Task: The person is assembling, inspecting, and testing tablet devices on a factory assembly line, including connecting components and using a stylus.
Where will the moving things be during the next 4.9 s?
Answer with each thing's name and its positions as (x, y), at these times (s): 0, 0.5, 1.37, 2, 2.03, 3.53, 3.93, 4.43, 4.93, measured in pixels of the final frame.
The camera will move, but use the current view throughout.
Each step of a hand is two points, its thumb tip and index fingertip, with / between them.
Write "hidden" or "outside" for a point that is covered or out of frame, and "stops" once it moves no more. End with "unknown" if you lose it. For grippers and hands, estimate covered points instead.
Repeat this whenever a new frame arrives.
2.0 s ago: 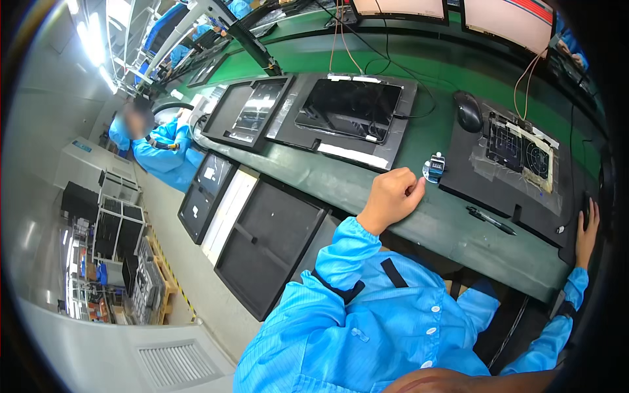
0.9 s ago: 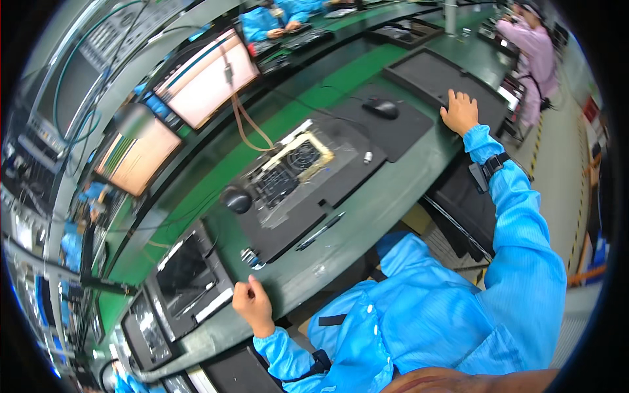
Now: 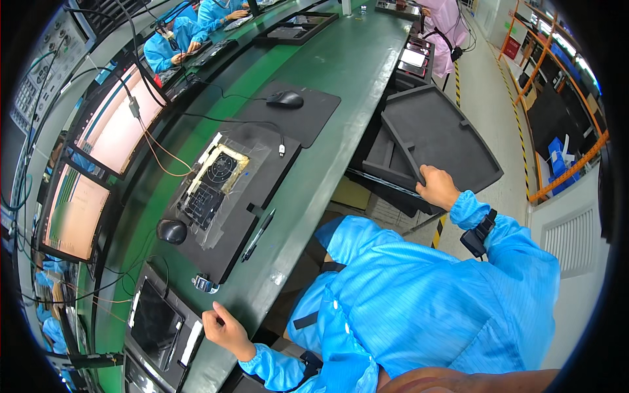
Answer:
black foam tray: (440, 140) (392, 151) stops
black tablet in protective film: (155, 322) (155, 322) (157, 322) outside outside outside outside outside outside
black cable with black plug: (165, 293) (165, 293) (166, 283) (181, 291) stops
left hand: (214, 303)/(222, 319) (211, 305)/(220, 320) (195, 320)/(166, 319) outside outside outside outside outside outside
right hand: (418, 184)/(425, 176) (370, 152)/(369, 137) (176, 289)/(170, 281) (157, 234)/(140, 218) (161, 232)/(145, 216) (175, 236)/(154, 215) (178, 234)/(157, 214) (177, 234)/(157, 214) (169, 249)/(153, 232)

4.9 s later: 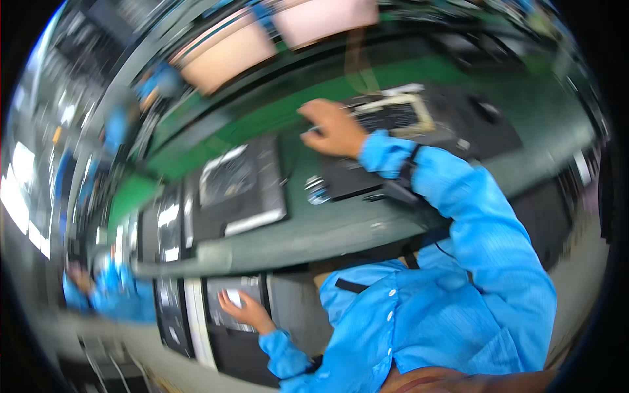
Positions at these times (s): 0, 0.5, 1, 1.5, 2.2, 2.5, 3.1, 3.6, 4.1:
black foam tray: (477, 49) (481, 45) (476, 48) (526, 87) (542, 121) (537, 126) stops
black tablet in protective film: hidden (498, 46) (498, 46) (498, 46) (498, 46) (498, 46) (526, 92) (543, 75) (319, 215)
left hand: (240, 290)/(225, 288) (364, 229)/(363, 224) (363, 227)/(361, 227) (358, 225)/(358, 226) (354, 225)/(353, 227) (364, 225)/(362, 226) (367, 220)/(364, 220) (352, 223)/(348, 215) (313, 255)/(318, 231)
right hand: (310, 135)/(307, 111) (468, 56)/(472, 54) (459, 64)/(465, 60) (551, 122)/(553, 125) (544, 164)/(549, 162) (550, 112)/(545, 119) (543, 100)/(546, 106) (550, 79)/(551, 81) (333, 169)/(326, 168)

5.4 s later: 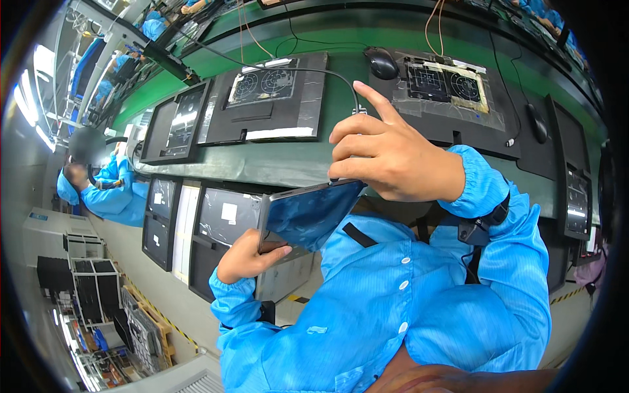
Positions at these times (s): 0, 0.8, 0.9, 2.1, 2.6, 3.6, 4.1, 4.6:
black tablet in protective film: (310, 214) (304, 216) (305, 215) (272, 92) (268, 93) stops
black tablet in protective film: (577, 201) (577, 201) (577, 201) (577, 201) (577, 201) (577, 201) (582, 204) (581, 186)
black cable with black plug: (346, 175) (327, 171) (317, 85) stops
left hand: (287, 250)/(285, 241) (290, 252)/(286, 234) (289, 250)/(285, 233) (262, 121)/(232, 104) (254, 126)/(227, 109) (415, 180)/(396, 184) (414, 171)/(397, 179) (457, 224)/(465, 188)
right hand: (360, 167)/(343, 173) (346, 167)/(337, 163) (345, 163)/(342, 152) (307, 124)/(310, 103) (300, 135)/(302, 113) (553, 167)/(558, 168) (564, 168)/(571, 174) unknown

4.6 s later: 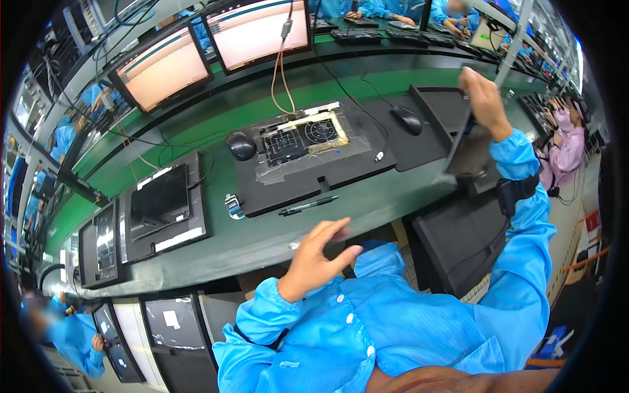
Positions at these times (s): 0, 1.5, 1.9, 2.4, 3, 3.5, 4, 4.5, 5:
black tablet in protective film: (472, 142) (208, 244) (223, 252) (317, 181) (320, 138) (312, 140) stops
black cable with white plug: (378, 156) (258, 233) (270, 242) (363, 137) (363, 137) (363, 137) hidden hidden hidden
left hand: (356, 252)/(347, 220) (204, 278)/(202, 258) (228, 272)/(226, 254) (327, 258)/(330, 255) (316, 181)/(276, 143) (307, 176)/(277, 149) stops
right hand: (465, 72)/(463, 82) (277, 235)/(273, 225) (297, 225)/(297, 220) (384, 160)/(371, 161) (365, 125)/(363, 130) (361, 158)/(363, 137) (334, 121)/(333, 108) (325, 114)/(324, 110) (319, 117)/(324, 113)

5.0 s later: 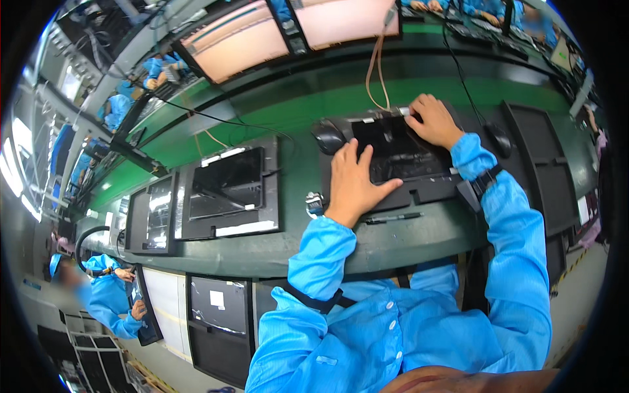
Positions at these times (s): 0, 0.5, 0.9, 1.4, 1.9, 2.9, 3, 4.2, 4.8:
right hand: (409, 118)/(414, 114) (410, 109)/(411, 106) (406, 111)/(414, 110) (407, 114)/(414, 113) (399, 113)/(414, 109) (403, 120)/(413, 100) (406, 131)/(414, 110) (406, 210)/(407, 201) (403, 216)/(405, 205)

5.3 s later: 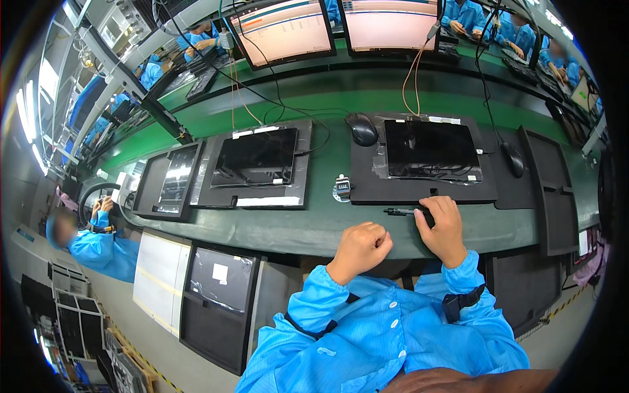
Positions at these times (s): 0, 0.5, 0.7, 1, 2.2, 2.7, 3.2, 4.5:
black tablet in protective film: (255, 157) (255, 157) (255, 157) (255, 157) (255, 157) (255, 157) (255, 157) (240, 168)
left hand: (388, 235)/(374, 245) (389, 237)/(376, 245) (388, 238)/(375, 245) (387, 239)/(376, 245) (386, 238)/(374, 245) (387, 238)/(375, 247) (348, 237)/(338, 241) (227, 202)/(220, 186)
right hand: (419, 213)/(424, 203) (420, 214)/(424, 204) (419, 214)/(424, 204) (419, 215)/(424, 205) (418, 216)/(423, 205) (418, 216)/(423, 205) (406, 202)/(409, 185) (311, 136)/(302, 111)

